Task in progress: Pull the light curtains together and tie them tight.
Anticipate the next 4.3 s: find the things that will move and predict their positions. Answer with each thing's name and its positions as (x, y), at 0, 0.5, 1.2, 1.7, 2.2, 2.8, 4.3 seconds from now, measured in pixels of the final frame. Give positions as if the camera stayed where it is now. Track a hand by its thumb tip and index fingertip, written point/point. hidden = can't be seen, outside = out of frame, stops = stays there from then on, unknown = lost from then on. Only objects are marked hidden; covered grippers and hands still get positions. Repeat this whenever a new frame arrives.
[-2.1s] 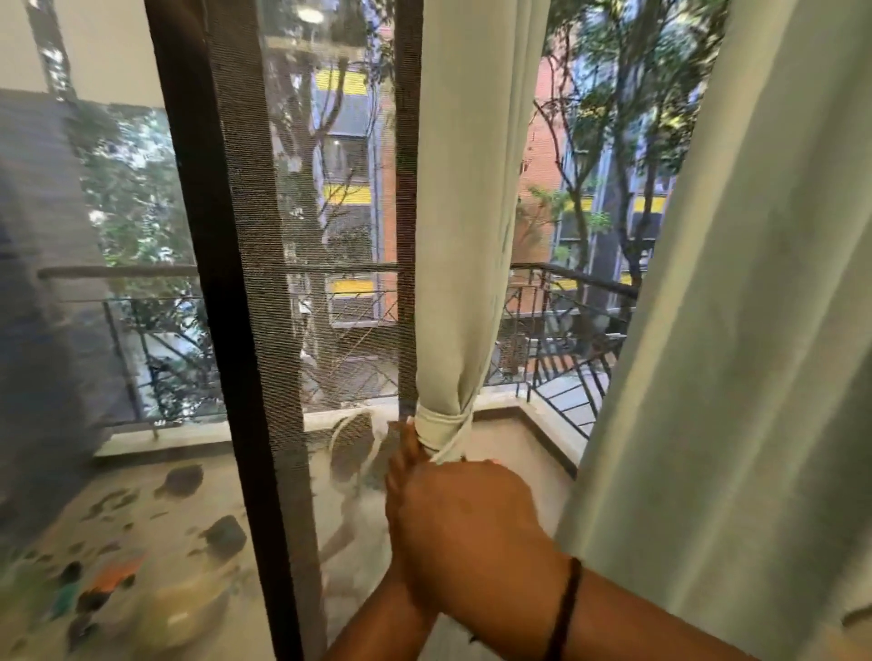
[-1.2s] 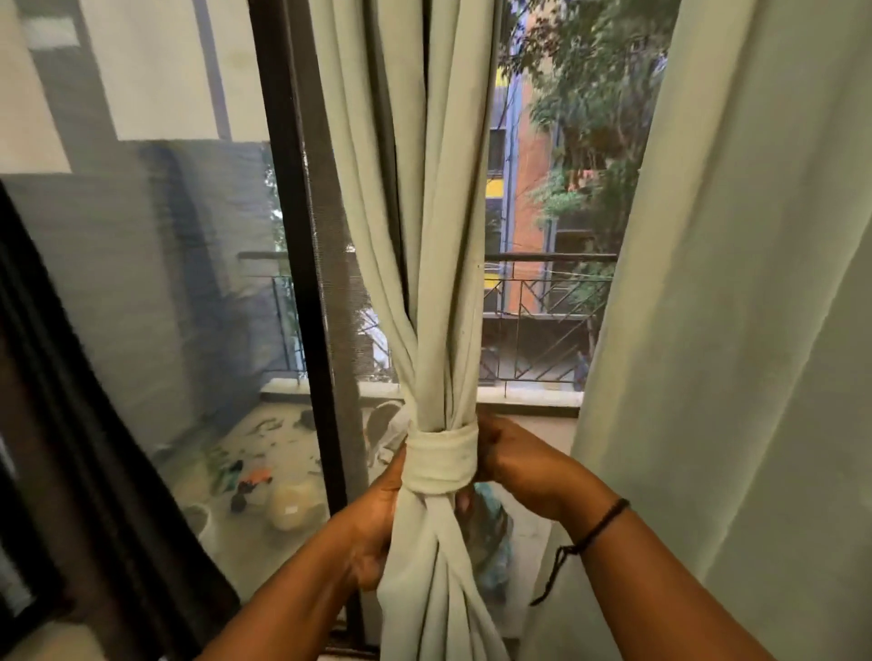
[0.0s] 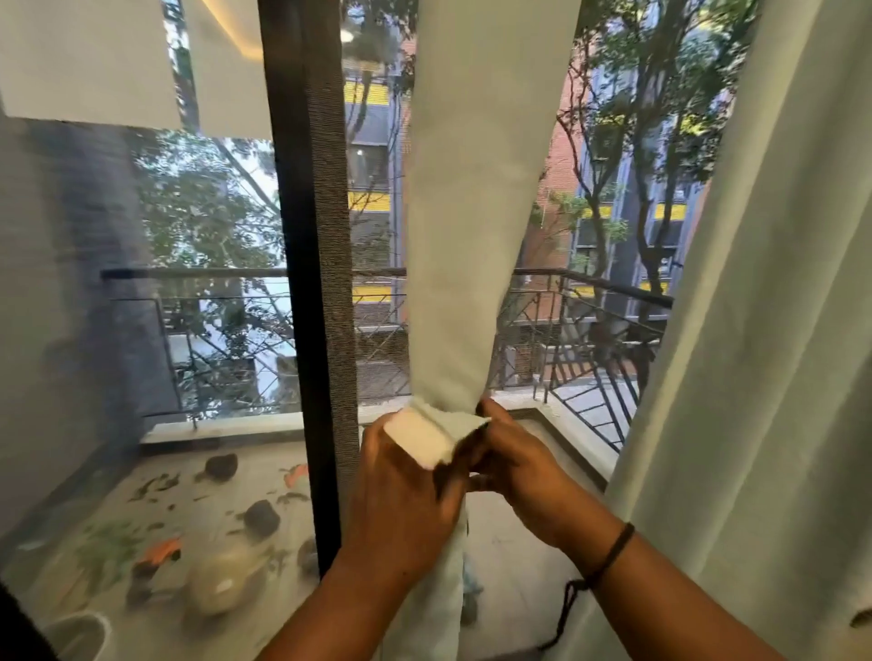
pale green curtain: (456, 313) (456, 291) (529, 298) (497, 289) (445, 289) (472, 291) (459, 279)
pale green fabric tieback: (436, 429) (487, 418) (552, 393) (515, 379) (439, 379) (442, 366) (460, 375)
left hand: (463, 456)/(444, 406) (440, 421)/(431, 399) (553, 372)/(514, 398) (510, 374)/(480, 376) (449, 347)/(430, 353) (459, 367)/(433, 372) (470, 386)/(454, 398)
right hand: (464, 431)/(436, 398) (474, 400)/(463, 382) (512, 467)/(505, 467) (491, 422)/(490, 409) (455, 404)/(435, 402) (406, 427)/(400, 424) (459, 386)/(472, 362)

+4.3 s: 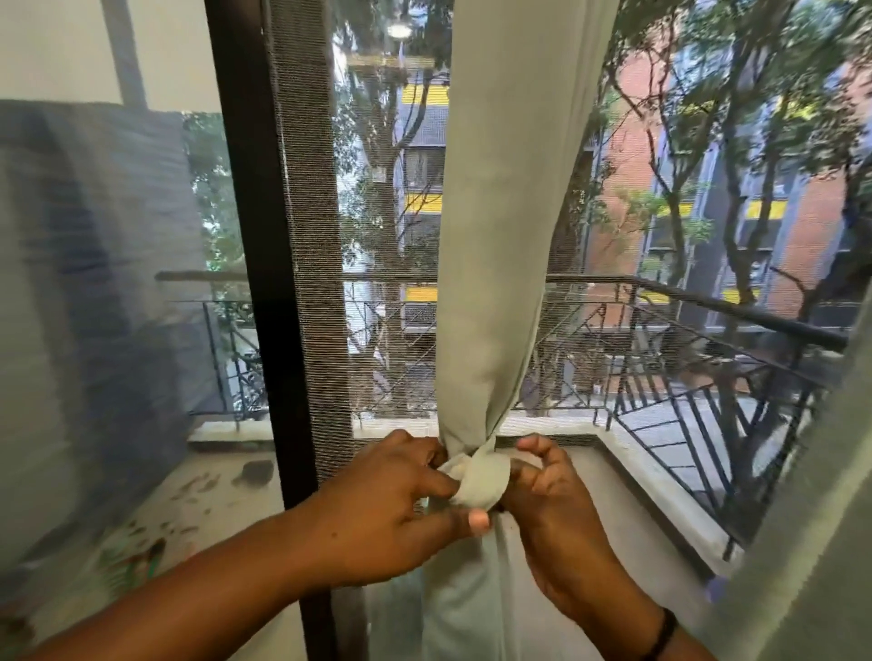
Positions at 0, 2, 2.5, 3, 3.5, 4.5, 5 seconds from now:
pale green curtain: (488, 313) (417, 351) (490, 370) (461, 395) (484, 390) (459, 383) (510, 383)
pale green fabric tieback: (480, 477) (394, 475) (462, 528) (438, 517) (470, 475) (448, 472) (496, 477)
left hand: (490, 517)/(466, 517) (300, 380)/(311, 390) (508, 622)/(463, 586) (469, 591)/(446, 539) (464, 597)/(476, 587) (381, 500)/(398, 477) (448, 542)/(414, 538)
right hand: (479, 484)/(504, 442) (405, 566)/(393, 593) (503, 609)/(490, 525) (480, 632)/(486, 613) (493, 598)/(501, 598) (472, 514)/(493, 502) (568, 482)/(552, 487)

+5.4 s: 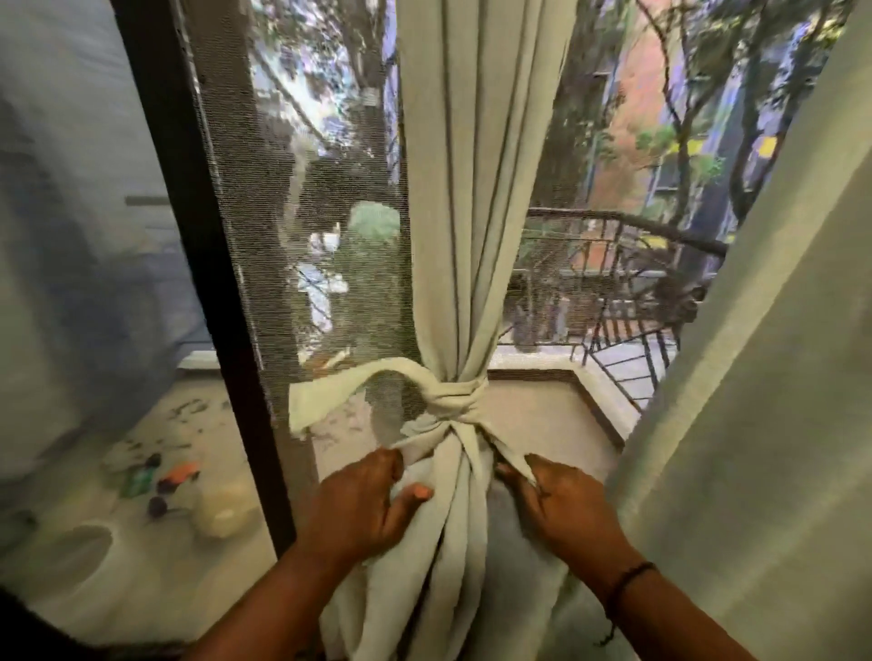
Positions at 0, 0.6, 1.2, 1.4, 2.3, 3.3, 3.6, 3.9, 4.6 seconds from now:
pale green curtain: (461, 286) (478, 235) (402, 99) (383, 100) hidden hidden hidden hidden hidden
pale green curtain: (770, 409) (770, 409) (770, 409) (770, 409) (770, 409) hidden hidden outside outside
pale green fabric tieback: (454, 402) (429, 395) (364, 364) (364, 364) (364, 364) hidden hidden hidden hidden
left hand: (424, 474)/(400, 475) (380, 462)/(373, 465) (356, 95)/(338, 90) (224, 99)/(269, 111) (513, 241)/(460, 137) outside unknown
right hand: (503, 468)/(512, 471) (494, 478)/(493, 502) (405, 66)/(397, 105) (446, 99)/(441, 118) (547, 248)/(570, 213) outside unknown

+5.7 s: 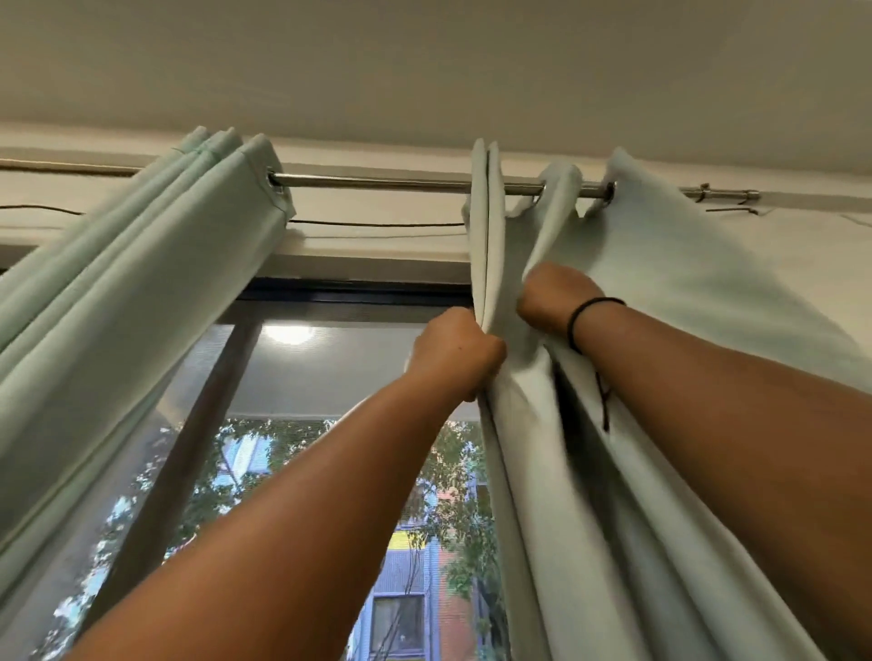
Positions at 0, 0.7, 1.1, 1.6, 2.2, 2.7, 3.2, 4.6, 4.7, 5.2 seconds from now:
pale green curtain: (586, 409) (678, 410) (614, 424) (579, 424) (613, 425) (656, 426) (857, 406) outside outside outside
left hand: (489, 348)/(483, 348) (649, 318)/(545, 305) (596, 362)/(542, 336) (591, 363)/(521, 334) (624, 324)/(575, 281) (645, 336)/(614, 343) (836, 329)/(819, 331) outside outside outside
right hand: (525, 294)/(527, 290) (746, 305)/(781, 251) (647, 306)/(629, 304) (580, 329)/(580, 334) (616, 314)/(611, 317) (698, 358)/(677, 355) (860, 319)/(840, 322) outside outside outside

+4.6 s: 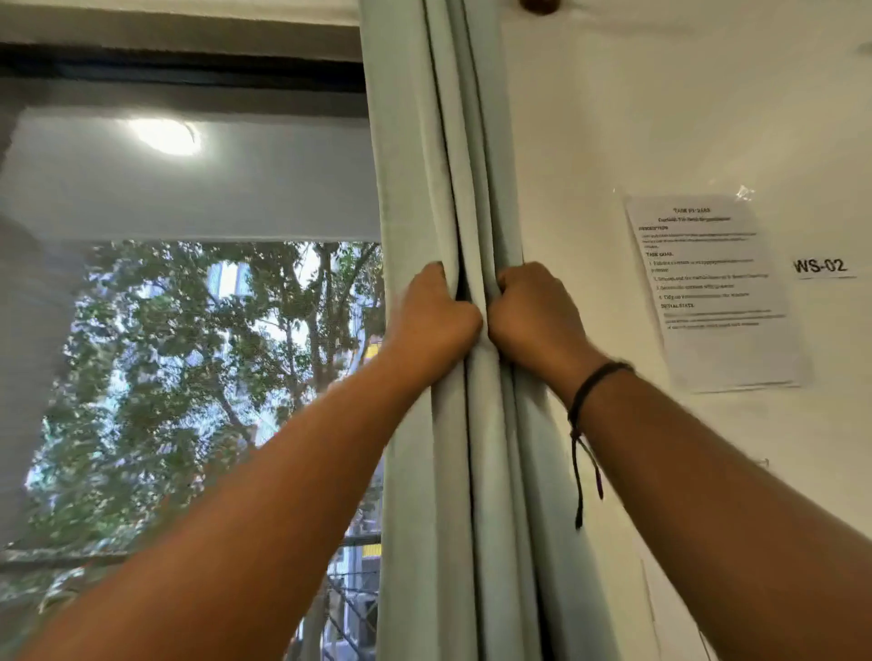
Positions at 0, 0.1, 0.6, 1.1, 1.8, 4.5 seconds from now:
pale green curtain: (477, 341) (468, 335) (427, 505) (446, 604) (452, 599) outside
left hand: (454, 308)/(460, 287) (449, 352)/(459, 322) (393, 653)/(421, 619) outside outside/(405, 625) outside
right hand: (503, 303)/(509, 314) (495, 356)/(493, 370) (435, 652)/outside outside outside outside

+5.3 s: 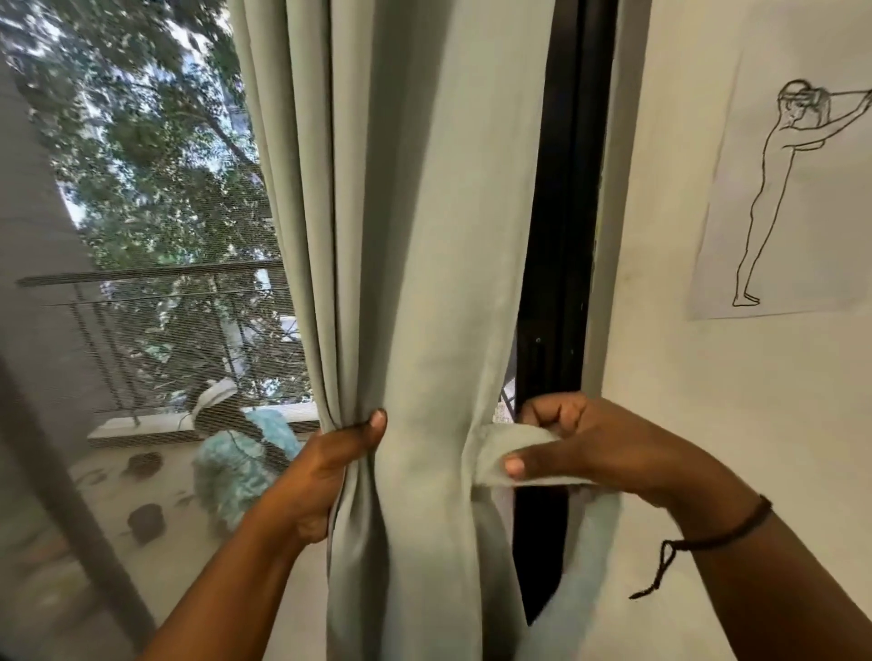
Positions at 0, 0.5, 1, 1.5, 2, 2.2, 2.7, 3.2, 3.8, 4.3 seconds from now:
pale green curtain: (409, 313) (425, 301) (443, 286) (459, 287) (424, 292) (437, 291) (512, 280) (513, 282) (502, 282) (505, 287)
pale green fabric tieback: (518, 457) hidden hidden hidden hidden hidden (449, 454) (471, 447) (475, 390) (584, 560)

